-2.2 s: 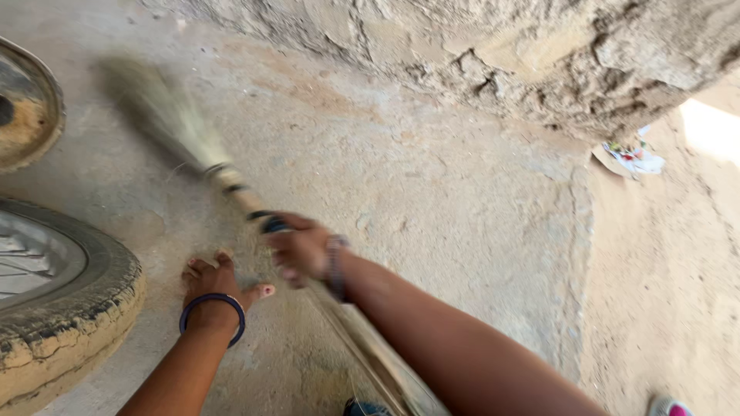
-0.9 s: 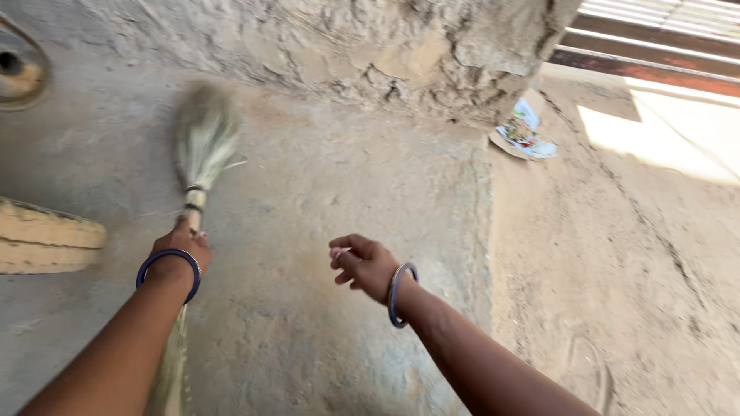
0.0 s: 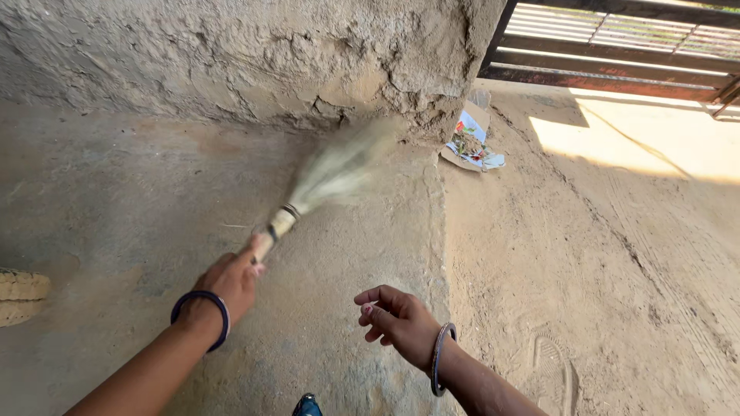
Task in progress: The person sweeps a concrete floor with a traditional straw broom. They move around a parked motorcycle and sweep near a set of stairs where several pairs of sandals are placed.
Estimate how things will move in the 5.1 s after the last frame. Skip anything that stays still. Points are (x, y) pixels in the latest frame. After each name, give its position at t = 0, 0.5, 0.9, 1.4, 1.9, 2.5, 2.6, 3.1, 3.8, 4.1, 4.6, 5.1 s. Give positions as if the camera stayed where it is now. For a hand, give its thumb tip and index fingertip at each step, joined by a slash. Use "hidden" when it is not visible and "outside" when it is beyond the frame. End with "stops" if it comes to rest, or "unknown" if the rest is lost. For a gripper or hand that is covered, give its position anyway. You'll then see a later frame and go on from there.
straw hand broom: (277, 226) (349, 248) (355, 268) (357, 276) (324, 335) outside (339, 405) outside outside outside outside outside
left hand: (249, 273)/(249, 238) (333, 285)/(320, 251) (267, 319)/(249, 284) outside outside outside outside outside/(118, 389) outside outside outside outside
right hand: (368, 308)/(359, 306) (344, 272)/(344, 272) (353, 279)/(346, 277) (352, 284)/(348, 288) (333, 358)/(334, 333) outside outside outside outside outside outside outside

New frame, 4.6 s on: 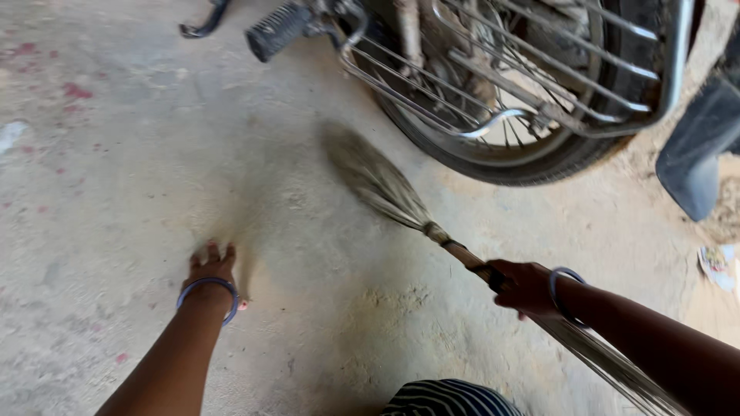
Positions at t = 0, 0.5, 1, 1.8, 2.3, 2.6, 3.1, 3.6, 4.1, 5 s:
straw hand broom: (449, 244) (397, 273) (378, 241) (228, 314) (324, 154) (264, 150) (282, 182) (284, 119) (102, 338) (186, 185)
left hand: (246, 306)/(232, 242) (213, 256)/(186, 233) (200, 231)/(155, 203) (110, 282)/(37, 252) (9, 381)/outside (82, 326)/(13, 294) outside outside outside outside
right hand: (496, 298)/(486, 269) (462, 294)/(414, 261) (443, 266)/(411, 232) (325, 280)/(277, 265) (320, 194)/(312, 165) (290, 199)/(298, 190) (233, 184)/(223, 193) (289, 137)/(294, 148) (197, 314)/(169, 298) (257, 198)/(230, 173)

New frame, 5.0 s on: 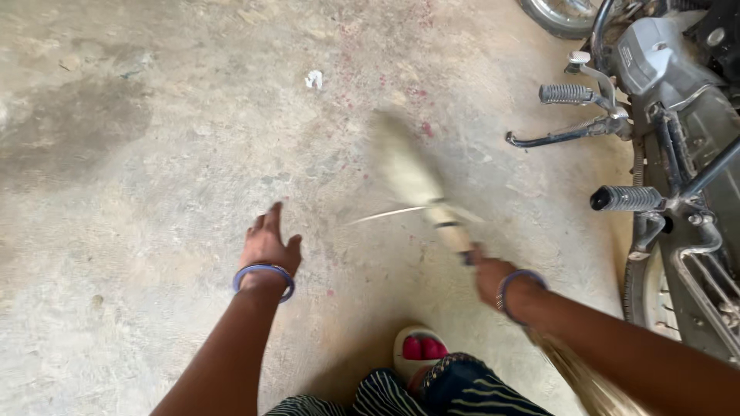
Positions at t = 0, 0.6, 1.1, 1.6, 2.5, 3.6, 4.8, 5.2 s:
straw hand broom: (446, 224) (539, 236) (474, 183) (337, 230) (328, 135) (399, 70) (401, 83) (468, 111)
left hand: (298, 240)/(277, 200) (271, 244)/(256, 194) (273, 242)/(261, 191) (231, 242)/(214, 189) (265, 180)/(262, 135) (220, 94)/(253, 65) (279, 86)/(278, 62) (291, 86)/(290, 62)
right hand: (482, 272)/(478, 240) (528, 279)/(526, 281) (485, 233)/(490, 214) (411, 257)/(389, 235) (370, 176)/(366, 151) (405, 117)/(413, 113) (383, 106)/(383, 112) (438, 97)/(432, 99)

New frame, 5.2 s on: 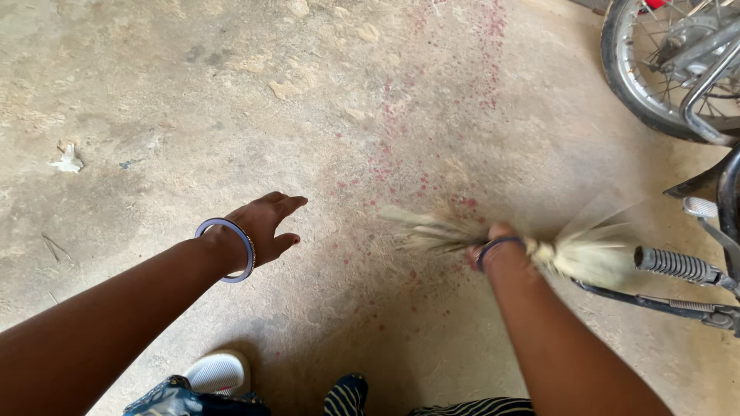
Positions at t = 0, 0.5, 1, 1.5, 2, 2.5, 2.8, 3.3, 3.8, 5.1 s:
straw hand broom: (526, 248) (544, 217) (544, 242) (441, 166) (344, 210) (421, 183) (413, 207) (501, 230) (476, 185) (561, 275)
left hand: (296, 238)/(302, 197) (287, 250)/(294, 209) (273, 242)/(279, 199) (259, 244)/(247, 240) (215, 235)/(219, 201) (219, 225)/(234, 200) (263, 214)/(273, 189) (281, 195)/(292, 173) (317, 172)/(322, 146) (334, 169)/(335, 128)
right hand: (489, 220)/(481, 220) (522, 207)/(519, 203) (520, 224)/(512, 220) (445, 196)/(446, 203) (392, 247)/(394, 238) (446, 225)/(455, 214) (450, 243)/(461, 233) (484, 256)/(481, 265) (484, 240)/(489, 229) (604, 344)/(609, 354)

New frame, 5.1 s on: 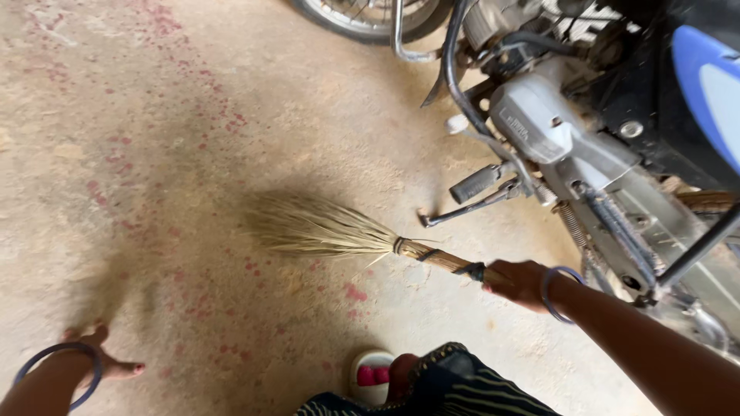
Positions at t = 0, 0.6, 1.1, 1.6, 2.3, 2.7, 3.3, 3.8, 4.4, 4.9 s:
straw hand broom: (422, 253) (510, 340) (541, 276) (510, 239) (505, 264) (531, 349) (471, 229) (442, 215) (311, 232) (438, 193)
left hand: (134, 353)/(77, 312) (380, 289)/(373, 260) (393, 289)/(391, 263) (365, 257)/(360, 230) (330, 248)/(324, 220) (346, 271)/(342, 243) (362, 294)/(359, 265) (267, 266)/(259, 235) (205, 281)/(189, 248) (198, 285)/(179, 251)
right hand: (487, 288)/(491, 285) (567, 399)/(566, 401) (528, 309)/(529, 319) (514, 285)/(517, 287) (491, 317)/(503, 320) (521, 377)/(538, 377) (477, 276)/(486, 289) (446, 258)/(450, 265) (372, 280)/(375, 280) (427, 217)/(431, 222)

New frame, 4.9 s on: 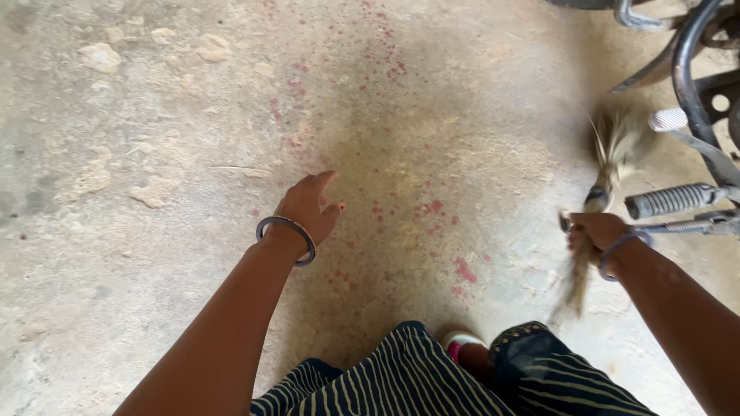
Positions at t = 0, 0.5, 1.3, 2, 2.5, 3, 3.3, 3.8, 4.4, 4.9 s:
straw hand broom: (599, 194) (544, 127) (307, 178) (313, 224) (366, 157) (458, 127) (446, 120) (454, 83) (450, 15) (472, 26)
left hand: (338, 206)/(331, 171) (298, 212)/(292, 177) (268, 216)/(258, 181) (241, 214)/(229, 179) (239, 217)/(228, 184) (235, 214)/(225, 182) (233, 208)/(222, 177) (281, 136)/(272, 108) (276, 57)/(287, 29) (243, 60)/(240, 29)
right hand: (574, 217)/(575, 224) (542, 170)/(549, 172) (398, 230)/(395, 207) (417, 270)/(415, 255) (454, 203)/(455, 189) (488, 193)/(489, 199) (445, 179)/(453, 175) (470, 158)/(475, 147) (477, 56)/(480, 61) (453, 46)/(454, 53)

